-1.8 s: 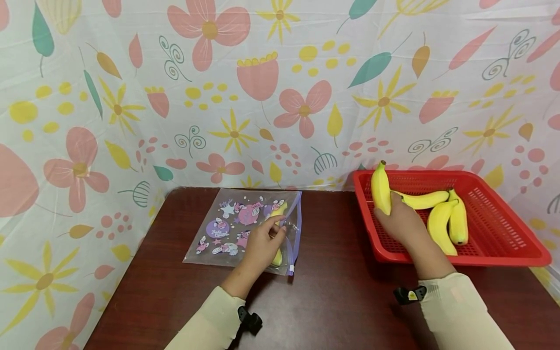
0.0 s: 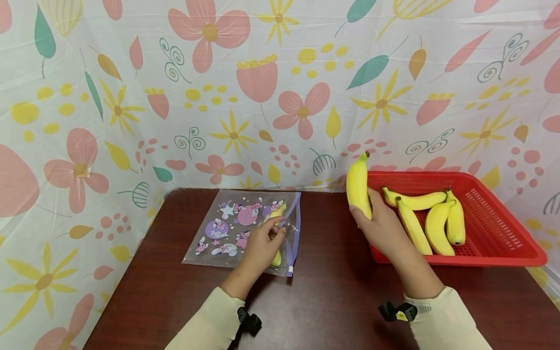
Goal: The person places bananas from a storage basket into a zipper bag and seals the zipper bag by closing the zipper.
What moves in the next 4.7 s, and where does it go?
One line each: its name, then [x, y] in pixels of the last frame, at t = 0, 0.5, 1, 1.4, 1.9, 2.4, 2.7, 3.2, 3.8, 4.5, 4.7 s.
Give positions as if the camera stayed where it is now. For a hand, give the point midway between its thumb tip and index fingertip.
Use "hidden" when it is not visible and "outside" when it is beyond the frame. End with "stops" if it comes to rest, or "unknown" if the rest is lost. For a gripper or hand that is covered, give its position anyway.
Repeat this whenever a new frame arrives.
yellow banana: [358, 188] [337, 200] [326, 211] [316, 221] [309, 230] [302, 235] [299, 234] [296, 234] [293, 234] [287, 230] [285, 229]
right hand: [367, 196] [348, 207] [337, 217] [330, 227] [322, 235] [316, 238] [313, 238] [309, 236] [303, 237] stops

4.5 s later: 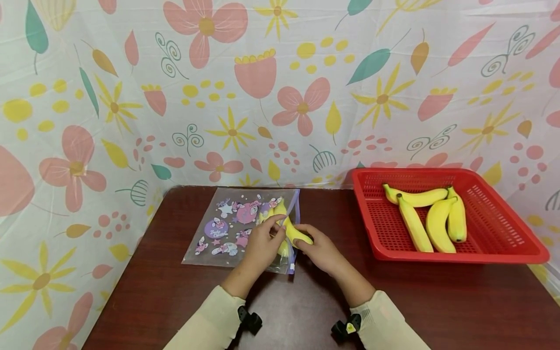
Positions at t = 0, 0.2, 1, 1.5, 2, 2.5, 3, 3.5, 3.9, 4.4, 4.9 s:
yellow banana: [287, 228] [285, 228] [268, 231] [258, 229] stops
right hand: [303, 234] [303, 234] [299, 237] [298, 239] [298, 240] [298, 240] [305, 236] [310, 230] [320, 221] [333, 213] [352, 203]

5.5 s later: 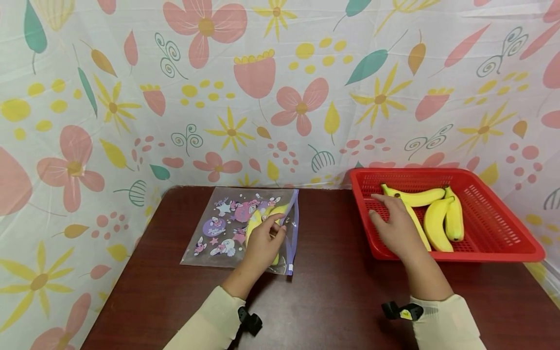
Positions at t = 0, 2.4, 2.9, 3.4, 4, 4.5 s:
yellow banana: [416, 223] hidden [393, 220] [391, 216] [394, 201] [396, 194]

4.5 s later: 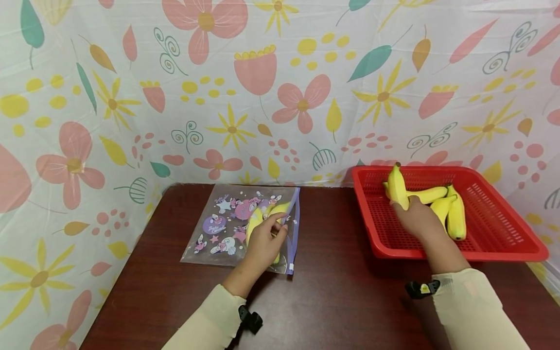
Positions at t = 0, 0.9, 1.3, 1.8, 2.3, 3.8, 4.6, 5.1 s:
yellow banana: [398, 193] [402, 185] [397, 182] [385, 182] [372, 188] [326, 213] [311, 226] [303, 232]
right hand: [412, 200] [408, 194] [403, 190] [393, 184] [382, 186] [336, 214] [321, 230] [315, 233]

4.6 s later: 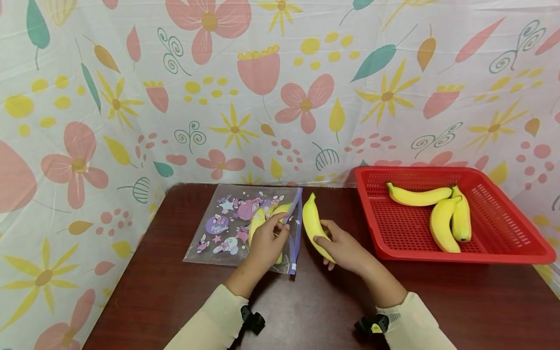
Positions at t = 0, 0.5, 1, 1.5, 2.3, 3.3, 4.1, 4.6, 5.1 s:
yellow banana: [313, 227] [306, 232] [299, 232] [296, 232] [292, 228] [282, 229] [271, 224] stops
right hand: [324, 231] [318, 234] [311, 234] [307, 232] [302, 228] [300, 232] [296, 234] stops

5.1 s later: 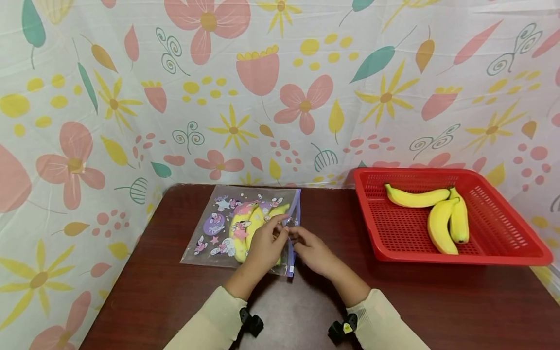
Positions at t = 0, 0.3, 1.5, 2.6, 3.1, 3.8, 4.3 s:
right hand: [299, 238] [299, 236] [324, 223] [377, 211] [395, 210] [415, 214] [437, 218]

